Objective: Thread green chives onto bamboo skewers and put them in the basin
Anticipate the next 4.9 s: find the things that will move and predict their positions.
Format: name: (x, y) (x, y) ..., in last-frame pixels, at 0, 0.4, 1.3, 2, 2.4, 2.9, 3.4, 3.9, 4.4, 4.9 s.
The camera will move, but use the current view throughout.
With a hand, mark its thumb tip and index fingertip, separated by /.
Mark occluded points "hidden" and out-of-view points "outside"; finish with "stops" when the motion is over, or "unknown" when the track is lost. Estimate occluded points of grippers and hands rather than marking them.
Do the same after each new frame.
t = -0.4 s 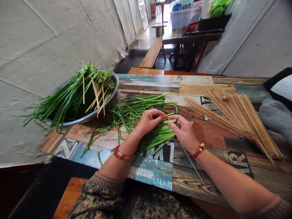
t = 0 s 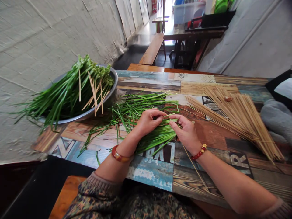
green chive stalk: hidden hidden hidden hidden hidden hidden hidden (174, 104) (176, 104) (170, 89)
left hand: (163, 117)/(167, 117) (163, 118)/(168, 118) (163, 118)/(168, 118) (163, 118)/(167, 119) (164, 118)/(168, 120) (166, 120)/(169, 123) (159, 108)/(162, 108) (173, 104)/(178, 105) (177, 104)/(178, 107) (175, 81)/(170, 82)
right hand: (170, 122)/(168, 118) (170, 122)/(168, 119) (170, 123)/(168, 119) (170, 123)/(171, 112) (170, 123)/(170, 117) (171, 122)/(171, 120) (170, 121)/(169, 119) (169, 123)/(168, 122) stops

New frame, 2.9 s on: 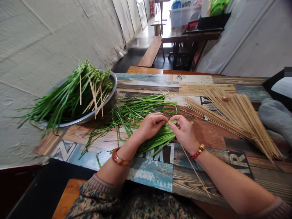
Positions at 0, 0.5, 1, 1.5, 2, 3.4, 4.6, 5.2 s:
green chive stalk: hidden hidden (173, 105) (175, 105) (168, 91) (164, 118) (164, 119) (165, 120)
left hand: (165, 122)/(168, 124) (158, 109)/(161, 109) (172, 106)/(177, 107) (176, 105)/(177, 108) (172, 83)/(167, 84) (165, 119)/(165, 119) (166, 121)/(166, 123) (166, 121)/(165, 123)

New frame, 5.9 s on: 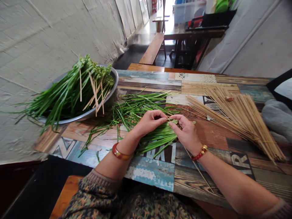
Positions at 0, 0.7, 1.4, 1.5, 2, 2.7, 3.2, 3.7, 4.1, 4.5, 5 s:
green chive stalk: hidden hidden (165, 112) (165, 113) (164, 110) (167, 117) stops
left hand: (168, 120)/(167, 122) (165, 115)/(168, 116) (164, 113)/(166, 115) (164, 115)/(165, 117) (163, 111)/(165, 110) (167, 117)/(168, 119) (168, 118)/(169, 121) stops
right hand: (170, 123)/(170, 119) (185, 114)/(172, 116) (171, 125)/(170, 126) (170, 124)/(170, 126) (172, 123)/(170, 124) (172, 122)/(171, 121) (172, 122)/(170, 121) (171, 122)/(170, 121) (172, 123)/(174, 112) (172, 122)/(172, 118) (171, 123)/(171, 117)

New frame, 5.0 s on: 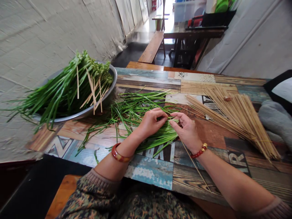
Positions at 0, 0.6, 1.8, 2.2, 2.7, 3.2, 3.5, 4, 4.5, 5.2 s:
green chive stalk: hidden hidden (165, 112) (166, 115) (166, 116) (167, 116) (168, 116) (168, 117) (168, 117) hidden
left hand: (166, 118)/(168, 121) (166, 117)/(168, 119) (163, 113)/(166, 114) (165, 116)/(167, 118) stops

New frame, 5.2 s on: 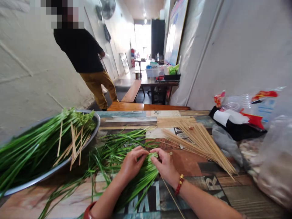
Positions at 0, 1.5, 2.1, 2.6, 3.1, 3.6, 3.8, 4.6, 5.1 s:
bamboo skewer threaded with green chives: (149, 170) (96, 179) (97, 184) (104, 194) (108, 190) (117, 182) (118, 182) (118, 183) (121, 184)
left hand: (147, 154)/(151, 157) (83, 167)/(103, 160) (99, 184)/(115, 164) (113, 189)/(118, 170) (109, 178)/(117, 166) (105, 168)/(109, 172) (108, 170)/(115, 167) (111, 168)/(121, 164) (115, 166)/(127, 167)
right hand: (152, 157)/(151, 153) (126, 164)/(126, 163) (125, 164)/(128, 166) (126, 171)/(129, 175) (131, 171)/(135, 176) (137, 163)/(140, 168) (137, 164)/(140, 168) (130, 162)/(135, 159) (133, 162)/(146, 166)

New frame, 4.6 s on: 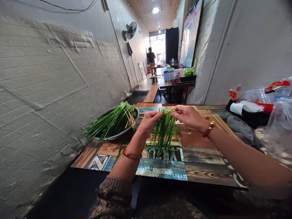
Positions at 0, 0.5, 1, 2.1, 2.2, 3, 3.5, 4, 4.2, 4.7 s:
bamboo skewer threaded with green chives: (166, 123) (167, 124) (166, 123) (168, 126) (168, 126) (169, 126) (168, 124) (171, 126) (169, 127) (171, 136)
left hand: (164, 114)/(166, 117) (166, 113)/(169, 118) (164, 114)/(165, 116) (167, 118)/(168, 117) (169, 119)/(169, 118) (163, 116)/(164, 117) (168, 119)/(170, 117) (172, 123)/(174, 122) (174, 128)/(175, 123) (175, 136)/(172, 135)
right hand: (171, 114)/(172, 116) (172, 115)/(177, 119) (176, 115)/(177, 119) (176, 118)/(180, 123) (176, 119)/(179, 124) (178, 118)/(181, 123) (177, 116)/(180, 122) (178, 117)/(183, 121) (178, 118)/(182, 123) (180, 122)/(178, 126)

